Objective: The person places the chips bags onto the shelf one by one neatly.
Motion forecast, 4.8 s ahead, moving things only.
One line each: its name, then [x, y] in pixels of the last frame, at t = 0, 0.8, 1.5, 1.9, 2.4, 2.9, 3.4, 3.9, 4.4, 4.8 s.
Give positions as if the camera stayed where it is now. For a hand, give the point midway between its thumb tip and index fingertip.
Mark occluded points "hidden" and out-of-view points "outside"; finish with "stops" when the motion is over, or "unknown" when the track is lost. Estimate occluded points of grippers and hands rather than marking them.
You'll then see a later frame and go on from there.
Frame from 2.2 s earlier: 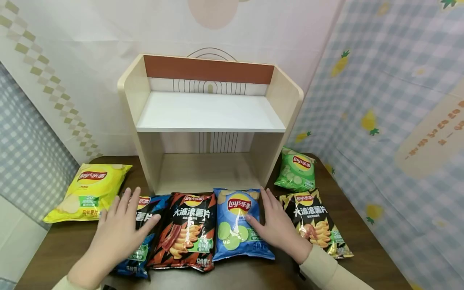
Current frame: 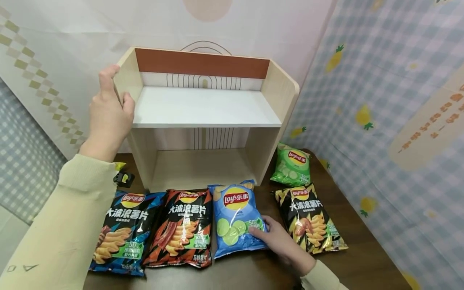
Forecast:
blue lime Lay's chips bag: [236, 218] [236, 214] [238, 189] [235, 170] [235, 178] [235, 178] [235, 177] [238, 166] stops
right hand: [254, 221] [254, 215] [253, 192] [248, 176] [256, 186] [244, 195] [240, 192] [245, 180] [240, 183] [241, 180]

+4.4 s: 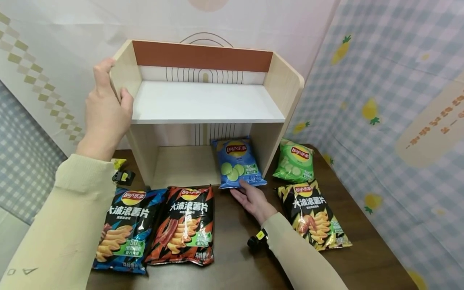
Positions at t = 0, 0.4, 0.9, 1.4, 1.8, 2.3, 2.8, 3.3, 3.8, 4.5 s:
black and yellow Lay's chips bag: [312, 216] [312, 216] [312, 216] [312, 216] [312, 216] [312, 216] [308, 217] [308, 217] [302, 218] [296, 218]
right hand: [242, 181] [243, 177] [241, 178] [249, 184] [270, 182] [302, 189] [315, 200] [316, 202] [310, 201] [314, 210]

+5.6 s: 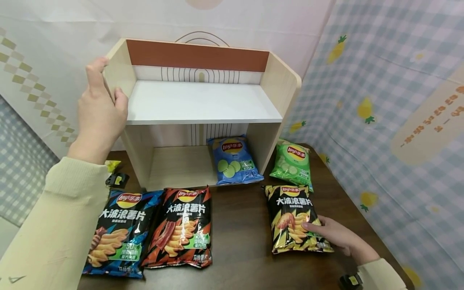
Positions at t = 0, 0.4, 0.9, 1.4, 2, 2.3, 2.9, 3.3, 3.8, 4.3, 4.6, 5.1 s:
black and yellow Lay's chips bag: [294, 218] [293, 217] [285, 214] [270, 215] [239, 201] [226, 186] [210, 163] [212, 165] [210, 165] [207, 163] [205, 159] [205, 159]
right hand: [306, 219] [307, 214] [299, 210] [286, 209] [254, 198] [238, 186] [224, 163] [232, 163] [229, 177] [218, 176] [218, 171] [218, 176]

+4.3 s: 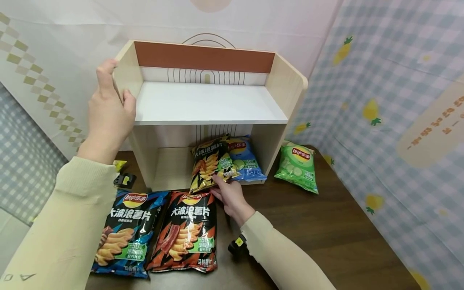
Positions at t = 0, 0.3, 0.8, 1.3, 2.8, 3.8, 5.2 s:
black and red Lay's chips bag: [187, 231] [187, 231] [187, 231] [187, 231] [187, 233] [189, 232] [229, 233]
right hand: [223, 176] [222, 171] [222, 176] [224, 181] [217, 203] [208, 217] [248, 215]

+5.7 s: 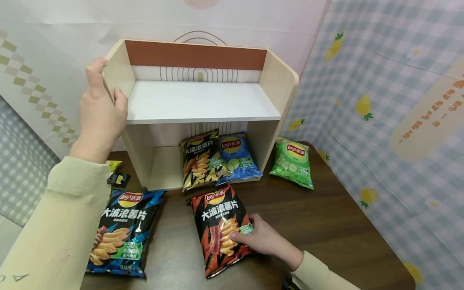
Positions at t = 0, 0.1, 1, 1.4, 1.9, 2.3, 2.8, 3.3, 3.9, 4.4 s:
black and red Lay's chips bag: [221, 229] [221, 229] [223, 228] [223, 229] [214, 235] [210, 218] [200, 194] [184, 179] [169, 179] [171, 181]
right hand: [243, 225] [241, 228] [237, 227] [240, 229] [237, 229] [232, 215] [217, 198] [199, 183] [185, 180] [187, 195]

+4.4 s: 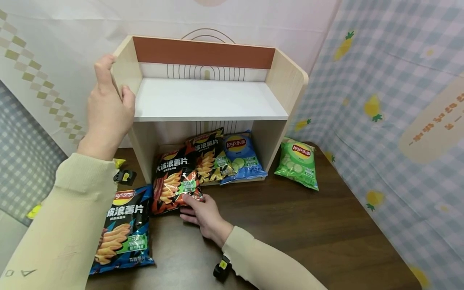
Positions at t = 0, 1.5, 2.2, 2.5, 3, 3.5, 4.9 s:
black and red Lay's chips bag: [176, 179] [176, 163] stops
right hand: [192, 193] [180, 183] [173, 184] [173, 184] [182, 195] [230, 190] [306, 160]

